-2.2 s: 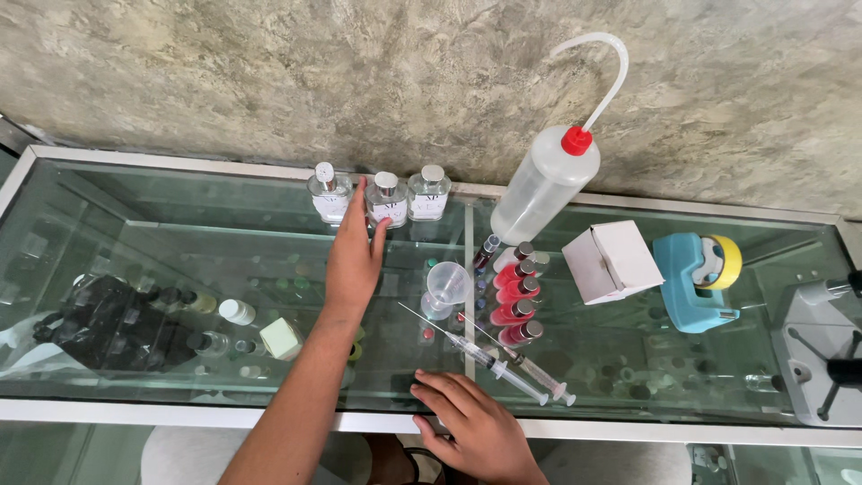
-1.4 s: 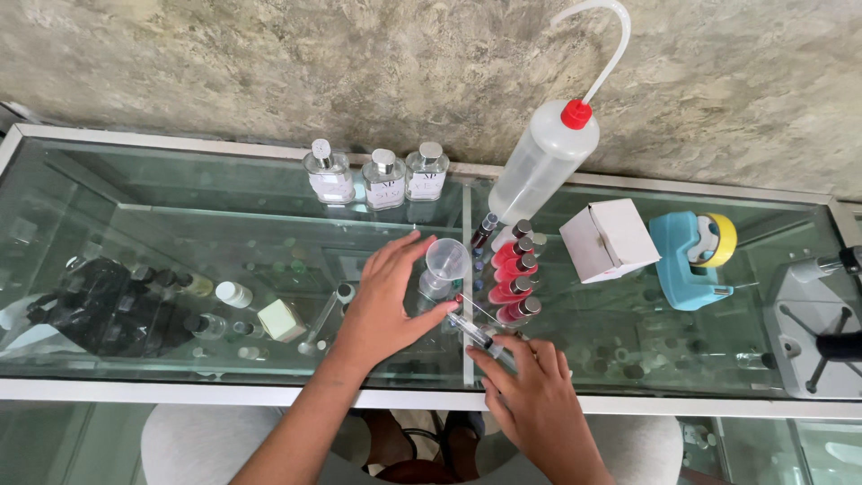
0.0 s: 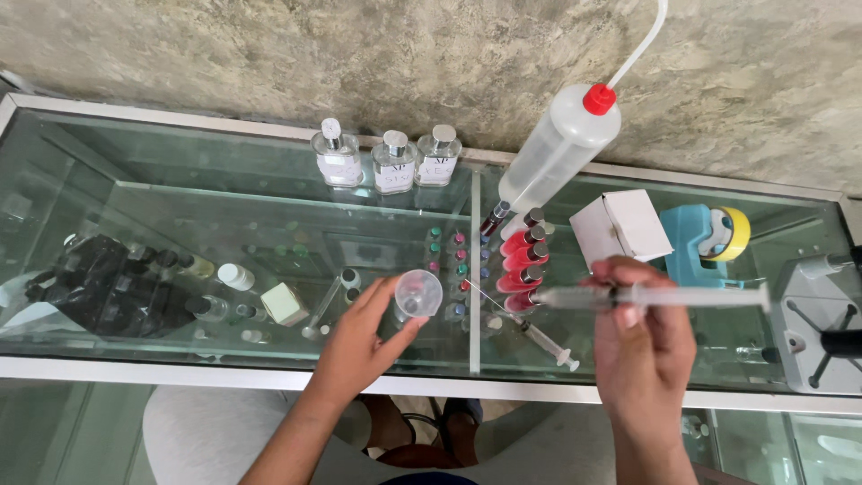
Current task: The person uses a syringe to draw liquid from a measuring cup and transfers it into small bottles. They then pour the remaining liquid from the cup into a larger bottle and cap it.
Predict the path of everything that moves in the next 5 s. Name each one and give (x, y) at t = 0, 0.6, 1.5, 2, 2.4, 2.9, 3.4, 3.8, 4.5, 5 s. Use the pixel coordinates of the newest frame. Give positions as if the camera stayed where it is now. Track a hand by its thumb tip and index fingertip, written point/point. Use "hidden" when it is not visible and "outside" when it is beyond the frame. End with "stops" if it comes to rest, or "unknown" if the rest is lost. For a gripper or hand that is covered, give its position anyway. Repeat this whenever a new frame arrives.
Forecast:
clear plastic measuring cup: (416, 298) (423, 309) (446, 312) (452, 311) (451, 310) (454, 311) (456, 305) stops
clear plastic syringe with needle: (633, 296) (549, 252) (528, 283) (534, 299) (537, 297) (548, 292) (500, 227) (523, 231) (507, 221) (508, 222)
left hand: (421, 319)/(419, 281) (425, 331)/(426, 284) (440, 340)/(427, 332) (442, 341)/(439, 323) (440, 339)/(443, 320) (446, 337)/(449, 317) (456, 328)/(445, 303) (452, 322)/(444, 306) (454, 329)/(466, 294) (439, 317)/(441, 302)
right hand: (626, 308)/(620, 277) (704, 236)/(575, 284) (610, 237)/(549, 298) (608, 268)/(556, 318) (605, 268)/(561, 313) (613, 267)/(573, 307) (545, 182)/(513, 237) (582, 186)/(534, 242) (558, 185)/(515, 234) (552, 192)/(520, 232)

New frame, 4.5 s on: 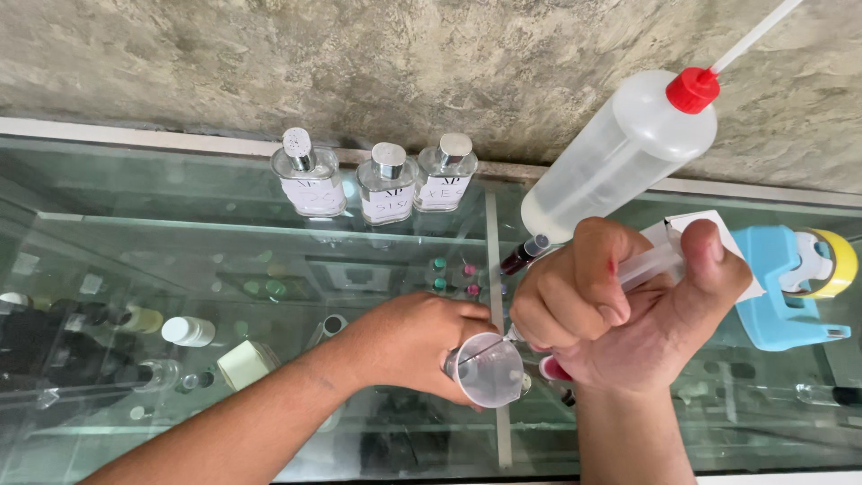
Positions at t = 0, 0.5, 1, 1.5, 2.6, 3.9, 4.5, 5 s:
clear plastic measuring cup: (483, 370) (482, 373) (478, 373) (466, 365) (461, 362) (467, 360) stops
clear plastic syringe with needle: (593, 288) (592, 289) (580, 284) (538, 281) (523, 281) stops
left hand: (481, 411)/(493, 357) (458, 393)/(460, 370) (460, 400)/(453, 371) (473, 410)/(451, 365) (474, 398)/(442, 354) (480, 393)/(449, 346) stops
right hand: (703, 231)/(609, 311) (687, 243)/(620, 308) (659, 223)/(608, 295) (589, 212)/(564, 279) (562, 216)/(548, 279) (568, 218)/(558, 277) stops

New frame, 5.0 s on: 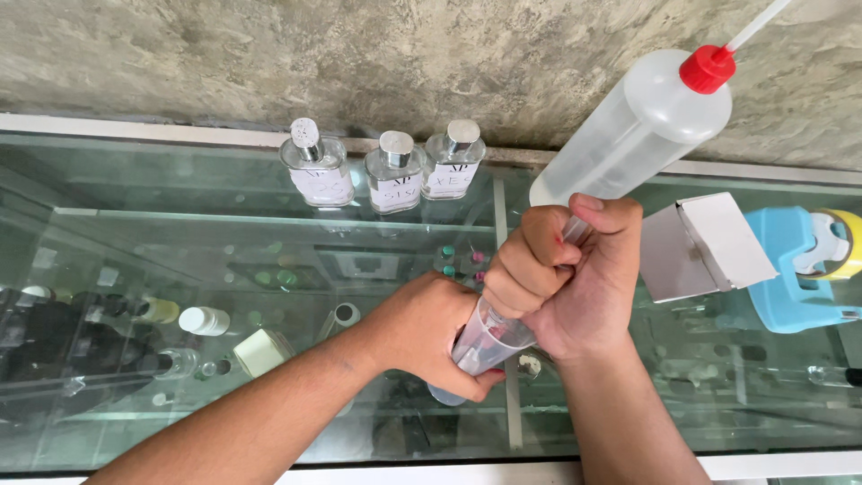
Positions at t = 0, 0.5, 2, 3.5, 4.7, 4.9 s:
right hand: (578, 206)/(573, 262) (585, 210)/(577, 268) (566, 246)/(572, 261) (552, 252)/(567, 267) stops

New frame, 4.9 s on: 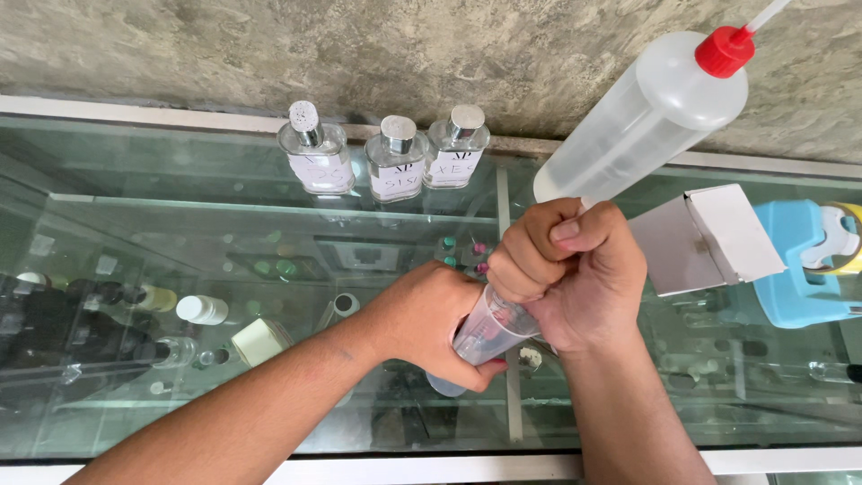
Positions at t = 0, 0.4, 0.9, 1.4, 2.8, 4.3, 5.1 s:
clear plastic measuring cup: (483, 333) (482, 334) (484, 332) (482, 333) (482, 334) (480, 335) (477, 304)
clear plastic syringe with needle: (539, 257) (539, 257) (540, 259) (542, 259) (540, 258) (536, 267) (759, 352)
left hand: (495, 367)/(468, 320) (494, 368)/(467, 321) (495, 368)/(464, 325) (494, 370)/(465, 323) (494, 368)/(466, 323) (493, 368)/(466, 325) (494, 332)/(489, 295)
right hand: (557, 238)/(578, 255) (564, 231)/(579, 251) (595, 209)/(580, 248) (593, 211)/(580, 248) (583, 215)/(582, 246) (569, 226)/(578, 261) (823, 390)/(794, 336)

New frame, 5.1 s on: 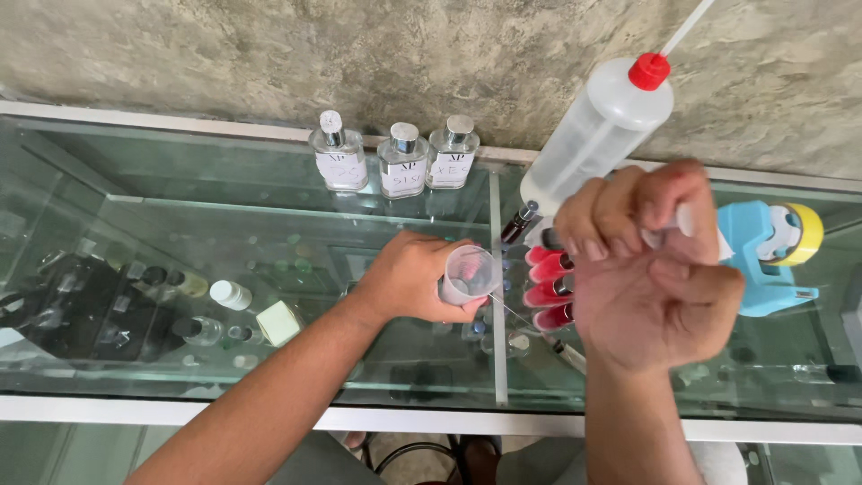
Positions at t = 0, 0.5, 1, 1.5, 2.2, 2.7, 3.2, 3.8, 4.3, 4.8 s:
clear plastic measuring cup: (465, 276) (459, 271) (461, 274) (461, 274) (435, 302) (399, 333) (399, 324) (402, 317) stops
clear plastic syringe with needle: (630, 248) (558, 437) (519, 411) (510, 386) (568, 378) (576, 217) (416, 216) (431, 226) stops
left hand: (479, 300)/(475, 268) (469, 323)/(454, 262) (404, 329)/(407, 287) (442, 324)/(433, 278) (434, 334)/(421, 317) (400, 379)/(370, 376) (390, 380)/(380, 373) (396, 377)/(387, 361) (407, 372)/(392, 362) (408, 373)/(395, 362)
right hand: (665, 266)/(651, 235) (551, 462)/(548, 461) (517, 453)/(516, 457) (503, 429)/(500, 416) (581, 401)/(612, 379) (616, 190)/(617, 152) (421, 179)/(405, 180) (429, 183)/(420, 186) (436, 175)/(426, 175) (444, 170)/(427, 168)

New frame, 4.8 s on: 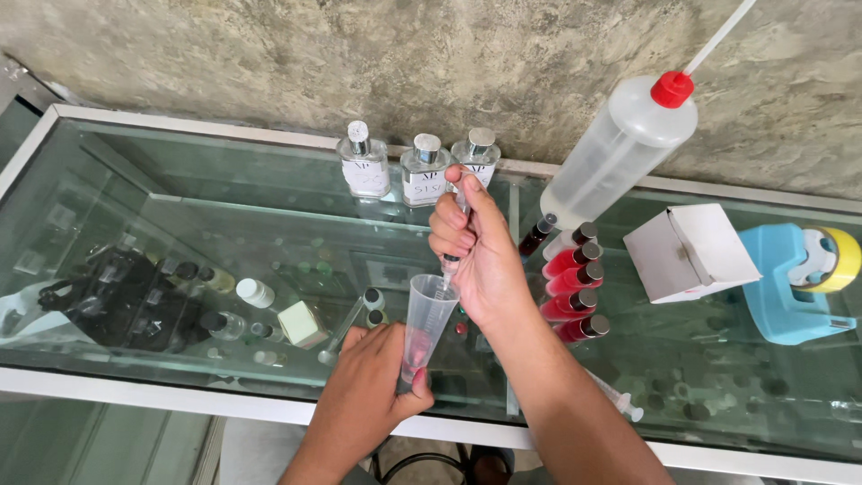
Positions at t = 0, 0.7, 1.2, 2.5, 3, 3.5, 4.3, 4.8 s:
clear plastic measuring cup: (426, 322) (427, 323) (430, 327) (436, 333) stops
clear plastic syringe with needle: (455, 232) (461, 232) (467, 237) (475, 256) (479, 253) (499, 247) (492, 250) (486, 256)
right hand: (467, 182)/(451, 179) (475, 176)/(455, 169) (487, 186)/(470, 194) (502, 174)/(488, 185) (513, 170)/(488, 190) (556, 168)/(521, 213) (521, 199)/(515, 192) (500, 216)/(503, 188)

